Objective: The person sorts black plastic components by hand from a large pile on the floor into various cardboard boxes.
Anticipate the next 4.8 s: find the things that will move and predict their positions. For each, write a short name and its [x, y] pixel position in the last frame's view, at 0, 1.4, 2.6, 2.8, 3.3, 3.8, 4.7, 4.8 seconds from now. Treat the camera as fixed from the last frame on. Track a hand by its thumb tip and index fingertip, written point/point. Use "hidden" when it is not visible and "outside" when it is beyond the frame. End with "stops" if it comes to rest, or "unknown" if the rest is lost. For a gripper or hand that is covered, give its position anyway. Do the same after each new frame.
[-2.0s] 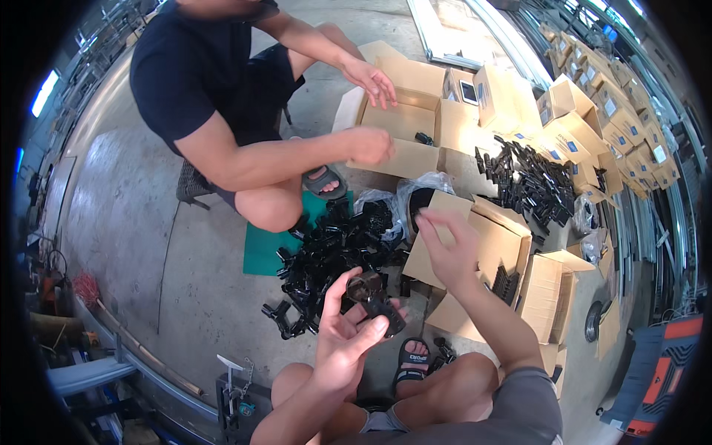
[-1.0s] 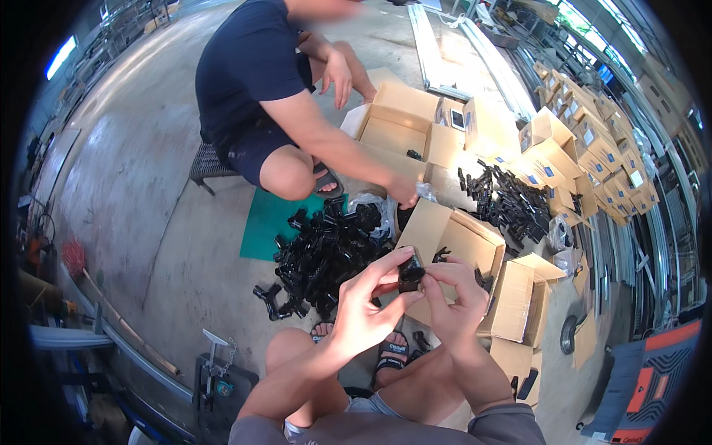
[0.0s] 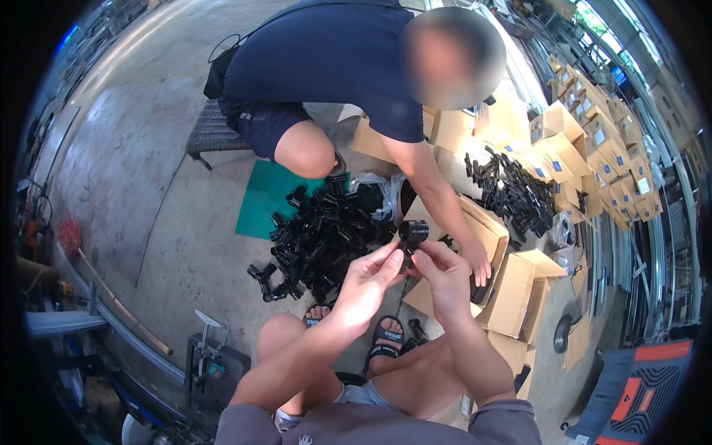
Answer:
black pipe joint clamp: [412, 238] [325, 224] [390, 242] [399, 250] [406, 244] [403, 238] [407, 245] [405, 246]
left hand: [398, 250]/[411, 242] [309, 228]/[332, 225] [381, 246]/[388, 243] [390, 255]/[397, 248] [400, 266]/[401, 253] [394, 260]/[394, 247] [397, 267]/[397, 251] [397, 267]/[396, 251]
right hand: [416, 253]/[415, 242] [356, 206]/[358, 207] [433, 250]/[430, 239] [423, 263]/[423, 251] [416, 261]/[419, 251] [416, 263]/[412, 251] [423, 269]/[425, 260] [423, 269]/[425, 259]

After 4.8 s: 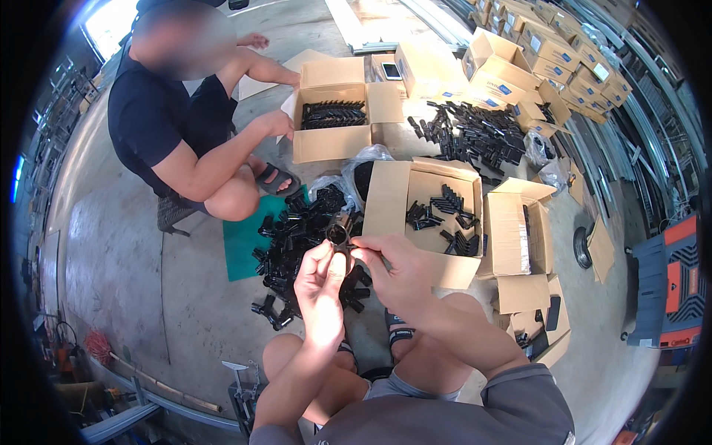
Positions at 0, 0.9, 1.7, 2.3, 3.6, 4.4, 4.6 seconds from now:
left hand: [340, 258]/[336, 243] [349, 259]/[339, 242] [344, 260]/[337, 241] [350, 261]/[345, 241] [382, 286]/[378, 261] [394, 286]/[391, 260] [396, 288]/[393, 264]
right hand: [362, 252]/[361, 241] [366, 252]/[366, 242] [379, 252]/[366, 242] [367, 249]/[373, 252] [437, 284]/[444, 282] [422, 227]/[422, 220] [418, 240]/[421, 231]

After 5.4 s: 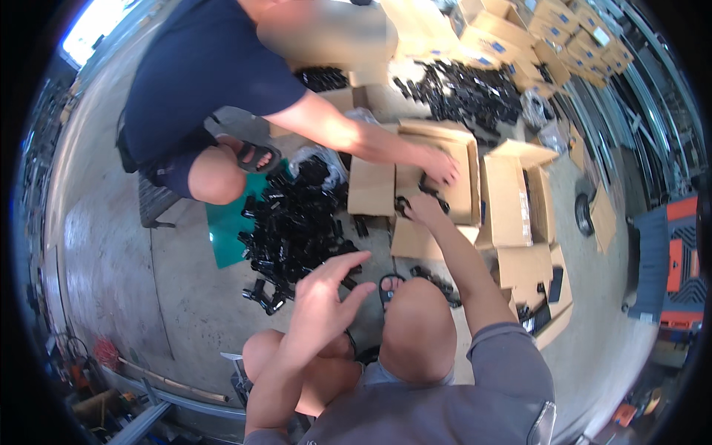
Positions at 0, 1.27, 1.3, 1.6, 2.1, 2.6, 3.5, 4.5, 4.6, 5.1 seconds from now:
black pipe joint clamp: [405, 206] [387, 212] [372, 220] [352, 219] [329, 216] [346, 228] [344, 253] [304, 237] [301, 233] [291, 226]
left hand: [367, 285]/[365, 254] [350, 268]/[340, 240] [344, 262]/[333, 235] [342, 227]/[345, 208] [343, 242]/[349, 216] [355, 265]/[350, 222] [349, 274]/[335, 224] [321, 249]/[291, 212] [320, 244]/[292, 208] [316, 240]/[283, 202]
right hand: [407, 209]/[413, 206] [386, 221]/[388, 213] [375, 225]/[378, 217] [354, 222]/[353, 213] [346, 239]/[337, 205] [361, 241]/[355, 229] [357, 264]/[358, 255] [355, 153]/[356, 154] [358, 155]/[357, 152] [346, 149]/[346, 143]

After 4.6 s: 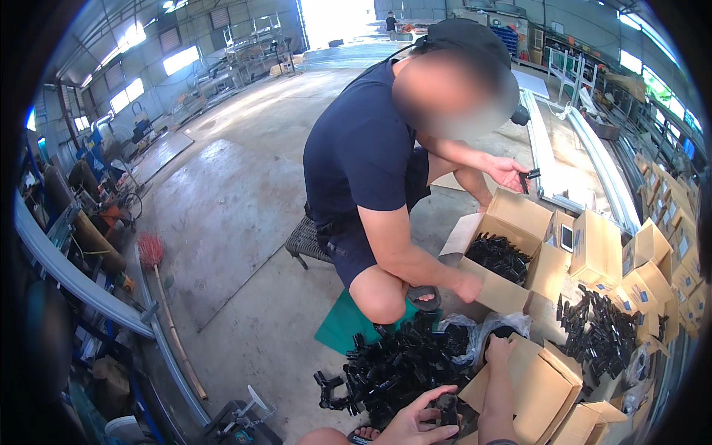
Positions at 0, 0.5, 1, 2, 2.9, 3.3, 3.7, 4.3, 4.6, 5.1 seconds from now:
black pipe joint clamp: [446, 412] [446, 403] [452, 404] [473, 417] [449, 392] [411, 384] [424, 393] [425, 391] [433, 389] [458, 404]
left hand: [456, 430]/[452, 387] [458, 427]/[453, 381] [458, 424]/[453, 370] [470, 436]/[482, 390] [437, 398]/[454, 390] [402, 385]/[420, 383] [417, 393]/[425, 387] [413, 392]/[427, 389] [424, 393]/[436, 386] [451, 409]/[461, 396]
right hand: [492, 345]/[492, 342] [489, 337]/[493, 332] [485, 404]/[489, 393] [482, 427]/[487, 413] [467, 392]/[468, 380] [470, 346]/[468, 344] [454, 349]/[455, 351] [453, 343]/[455, 341] [455, 345]/[460, 343] [474, 413]/[475, 402]

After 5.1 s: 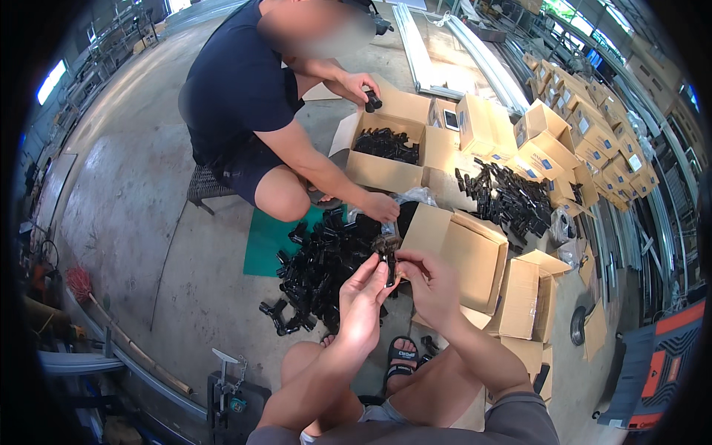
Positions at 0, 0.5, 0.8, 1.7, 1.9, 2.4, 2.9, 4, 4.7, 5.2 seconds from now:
black pipe joint clamp: [387, 260] [397, 255] [399, 254] [406, 259] [402, 259] [406, 267] [412, 280] [424, 285] [408, 275] hidden
left hand: [382, 265]/[387, 253] [397, 271]/[393, 252] [400, 274]/[393, 250] [405, 279]/[398, 254] [401, 278]/[394, 253] [411, 284]/[400, 262] [426, 301]/[411, 269] [429, 311]/[425, 264] [417, 298]/[404, 248] [421, 310]/[421, 265]
right hand: [406, 263]/[402, 253] [417, 270]/[416, 259] [417, 270]/[415, 261] [415, 273]/[416, 270] [415, 273]/[414, 268] [414, 274]/[411, 270] [419, 281]/[415, 265] [437, 282]/[432, 270] [428, 273]/[419, 256] [441, 347]/[445, 337]

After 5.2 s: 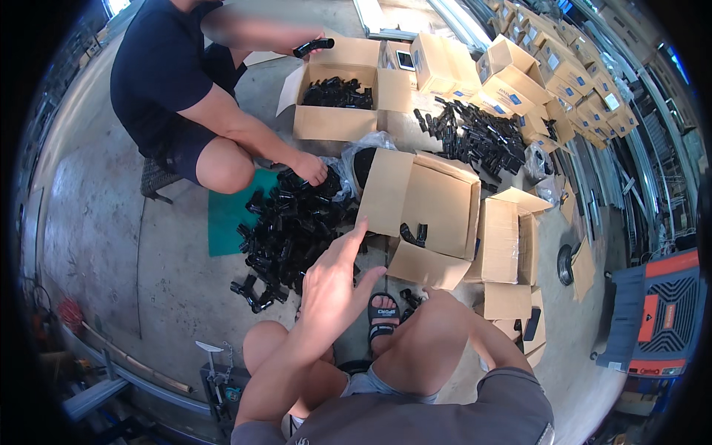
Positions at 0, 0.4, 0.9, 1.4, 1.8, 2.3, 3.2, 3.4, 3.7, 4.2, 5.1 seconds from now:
black pipe joint clamp: [414, 235] [409, 227] [433, 203] [459, 244] outside hidden [323, 302] [326, 294] [324, 273] [293, 225] [310, 194]
left hand: [376, 270]/[365, 219] [375, 269]/[370, 230] [378, 268]/[371, 234] [363, 235]/[353, 216] [326, 228]/[308, 196] [383, 261]/[377, 224] [379, 278]/[371, 232] [381, 279]/[371, 231] [384, 281]/[367, 228] [403, 301]/[397, 265] [352, 249]/[328, 220]
right hand: [420, 300]/[423, 288] [401, 237]/[411, 228] [418, 223]/[420, 217] [362, 254]/[366, 222] [361, 265]/[366, 221] [396, 231]/[384, 228] [376, 264]/[380, 222] [374, 264]/[378, 225] [377, 255]/[379, 224] [376, 168]/[377, 167] [351, 159]/[353, 158]

